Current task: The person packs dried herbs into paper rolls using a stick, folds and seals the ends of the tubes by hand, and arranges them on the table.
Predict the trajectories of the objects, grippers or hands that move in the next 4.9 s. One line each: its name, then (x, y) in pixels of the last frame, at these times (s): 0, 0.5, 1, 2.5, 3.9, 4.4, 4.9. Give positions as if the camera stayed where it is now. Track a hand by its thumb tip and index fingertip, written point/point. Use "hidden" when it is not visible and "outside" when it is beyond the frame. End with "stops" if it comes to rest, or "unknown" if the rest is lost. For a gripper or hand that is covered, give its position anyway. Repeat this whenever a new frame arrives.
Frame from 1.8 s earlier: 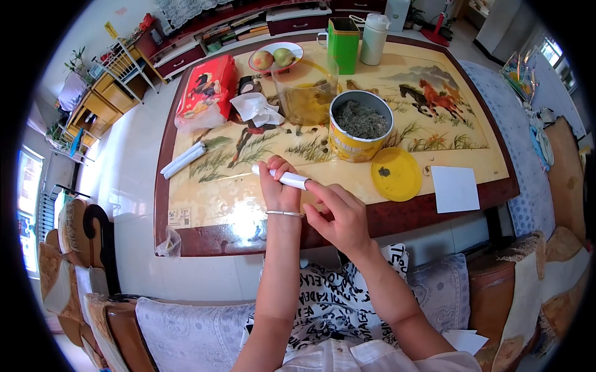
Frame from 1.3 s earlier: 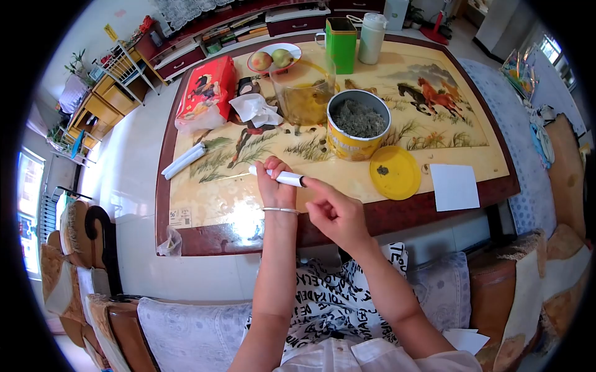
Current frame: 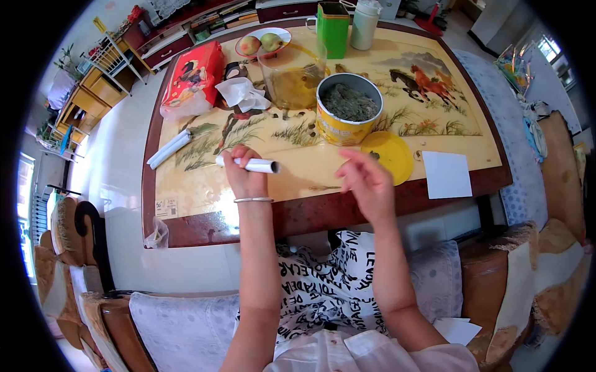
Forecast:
white rolled paper tube: (248, 164) (259, 164) (278, 162) (284, 159) (285, 164) (285, 164) (287, 158)
small clump of dried herbs: (374, 155) (374, 155) (380, 156) (263, 147) hidden hidden hidden
left hand: (220, 148)/(230, 150) (232, 139)/(245, 148) (274, 132)/(284, 148) (297, 156)/(289, 158) (296, 161)/(284, 157) (296, 162)/(296, 158) (291, 159)/(281, 156)
right hand: (346, 168)/(340, 153) (375, 160)/(377, 148) (383, 153)/(381, 150) (290, 156)/(295, 131) (283, 162)/(278, 149) (282, 166)/(276, 145) (300, 160)/(299, 147)

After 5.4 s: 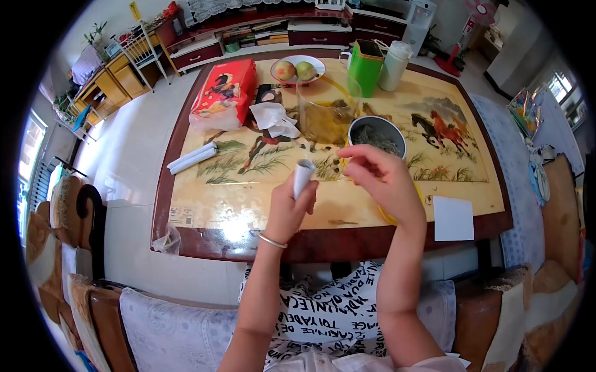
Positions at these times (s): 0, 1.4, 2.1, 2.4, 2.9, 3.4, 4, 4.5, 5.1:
white rolled paper tube: (302, 181) (306, 208) (271, 191) (280, 191) (313, 193) (314, 191) (314, 190) (328, 185) (316, 182)
pinch of dried herbs: hidden hidden hidden hidden hidden hidden (376, 148) (344, 150) (319, 163)
left hand: (314, 181)/(308, 189) (308, 191)/(308, 208) (256, 161)/(271, 182) (270, 164)/(281, 184) (325, 193)/(325, 190) unknown
right hand: (350, 169)/(343, 155) (323, 174)/(325, 169) (296, 198)/(298, 194) (304, 191)/(305, 186) (332, 176)/(334, 171) (384, 152)/(385, 144) (380, 149)/(381, 146) (351, 151)/(347, 145) (328, 167)/(327, 158)

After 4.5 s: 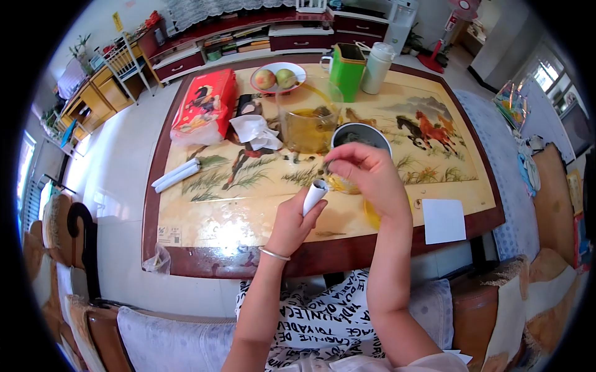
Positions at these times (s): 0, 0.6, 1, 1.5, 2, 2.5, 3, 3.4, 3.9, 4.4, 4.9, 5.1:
white rolled paper tube: (313, 199) (300, 198) (298, 197) (295, 201) (296, 202) (293, 203) (291, 212) (286, 211) (275, 202) (285, 213) (282, 215) (279, 218)
pinch of dried herbs: (326, 166) (301, 181) (298, 181) hidden hidden hidden hidden hidden hidden hidden hidden hidden
left hand: (323, 204)/(318, 200) (313, 197)/(307, 194) (310, 196)/(299, 197) (305, 203)/(297, 199) (307, 201)/(300, 197) (303, 202)/(299, 197) (302, 198)/(305, 204) (297, 197)/(300, 205) (290, 198)/(291, 192) (300, 207)/(286, 203) (296, 206)/(296, 208) (294, 207)/(295, 214)
right hand: (333, 166)/(329, 159) (311, 185)/(308, 175) (311, 184)/(312, 174) (305, 201)/(303, 188) (310, 206)/(308, 189) (299, 202)/(300, 190) (304, 194)/(297, 180) (299, 192)/(303, 170) (273, 199)/(275, 189) (292, 202)/(286, 193) (287, 203)/(283, 189) (282, 200)/(281, 184)

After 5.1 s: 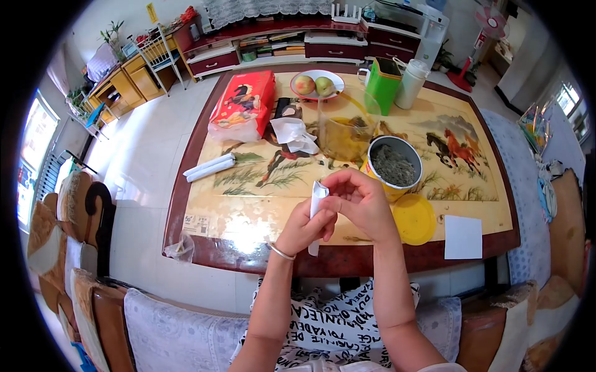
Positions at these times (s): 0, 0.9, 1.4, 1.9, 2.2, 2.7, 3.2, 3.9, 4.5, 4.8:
white rolled paper tube: (317, 217) (315, 227) (312, 229) (318, 219) (305, 216) (259, 204) (260, 205) (258, 204) (257, 205) (253, 205)
left hand: (331, 209)/(331, 215) (332, 216)/(328, 228) (328, 211)/(326, 227) (322, 189)/(329, 173) (298, 180)/(301, 164) (240, 187)/(246, 188) (241, 190)/(245, 192) (234, 192)/(241, 192) (234, 187)/(243, 190) (228, 191)/(238, 193)
right hand: (324, 200)/(323, 185) (326, 205)/(326, 192) (320, 201)/(323, 196) (326, 181)/(328, 179) (309, 186)/(305, 168) (275, 229)/(274, 215) (270, 227)/(269, 219) (275, 225)/(273, 213) (271, 223)/(270, 211) (277, 217)/(281, 213)

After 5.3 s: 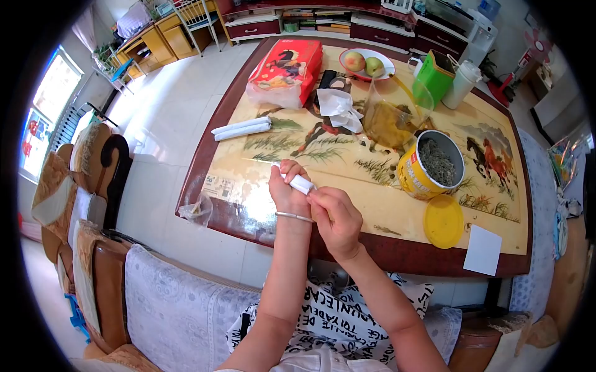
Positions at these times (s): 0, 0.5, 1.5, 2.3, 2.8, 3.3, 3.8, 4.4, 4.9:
white rolled paper tube: (294, 179) (299, 179) (309, 186) (295, 188) (293, 181) (283, 179) (205, 212) (208, 258) (210, 254)
thin wooden stick: (262, 161) (262, 161) (262, 161) (262, 161) (262, 161) (262, 161) (263, 182) (265, 204) (246, 205)
left hand: (273, 161)/(279, 164) (277, 156)/(286, 160) (300, 158)/(304, 162) (284, 161)/(286, 168) (272, 156)/(286, 164) (258, 155)/(263, 150) (171, 195)/(174, 180) (183, 248)/(187, 238) (186, 246)/(189, 236)
right hand: (314, 200)/(316, 196) (316, 204)/(321, 200) (321, 213)/(322, 208) (303, 210)/(309, 205) (313, 212)/(317, 199) (315, 206)/(316, 199) (255, 217)/(253, 211) (263, 203)/(268, 202) (243, 211)/(245, 206)

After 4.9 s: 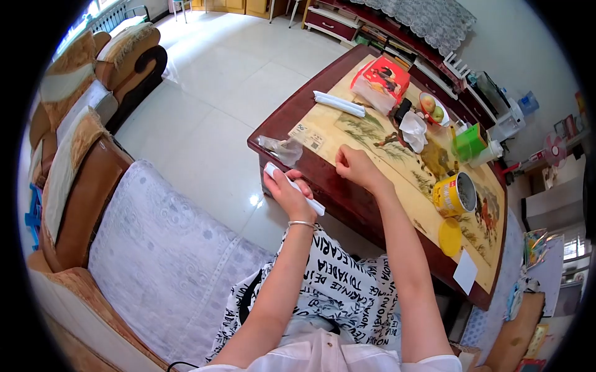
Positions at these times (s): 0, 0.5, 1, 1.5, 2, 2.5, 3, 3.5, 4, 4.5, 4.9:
white rolled paper tube: (294, 190) (286, 185) (283, 186) (287, 187) (289, 187) (289, 187) (316, 180) (373, 196) stops
thin wooden stick: (331, 164) (292, 143) (291, 151) (301, 159) (302, 156) (302, 158) (335, 160) (395, 194) (394, 199) (390, 198) (396, 192)
small clear plastic bag: (282, 150) (282, 150) (284, 155) (291, 161) stops
left hand: (275, 172)/(273, 165) (265, 169)/(264, 163) (262, 168)/(259, 164) (268, 168)/(265, 165) (271, 168)/(268, 165) (271, 168)/(268, 164) (303, 163)/(296, 149) (375, 197)/(379, 177) (378, 196)/(381, 181) stops
right hand: (341, 166)/(340, 163) (305, 143)/(303, 144) (303, 147)/(302, 146) (314, 156)/(314, 155) (315, 156)/(316, 155) (316, 157)/(316, 156) (351, 164)/(352, 161) (408, 204)/(411, 200) (406, 208)/(409, 206) (396, 213)/(401, 212) (404, 205)/(409, 206)

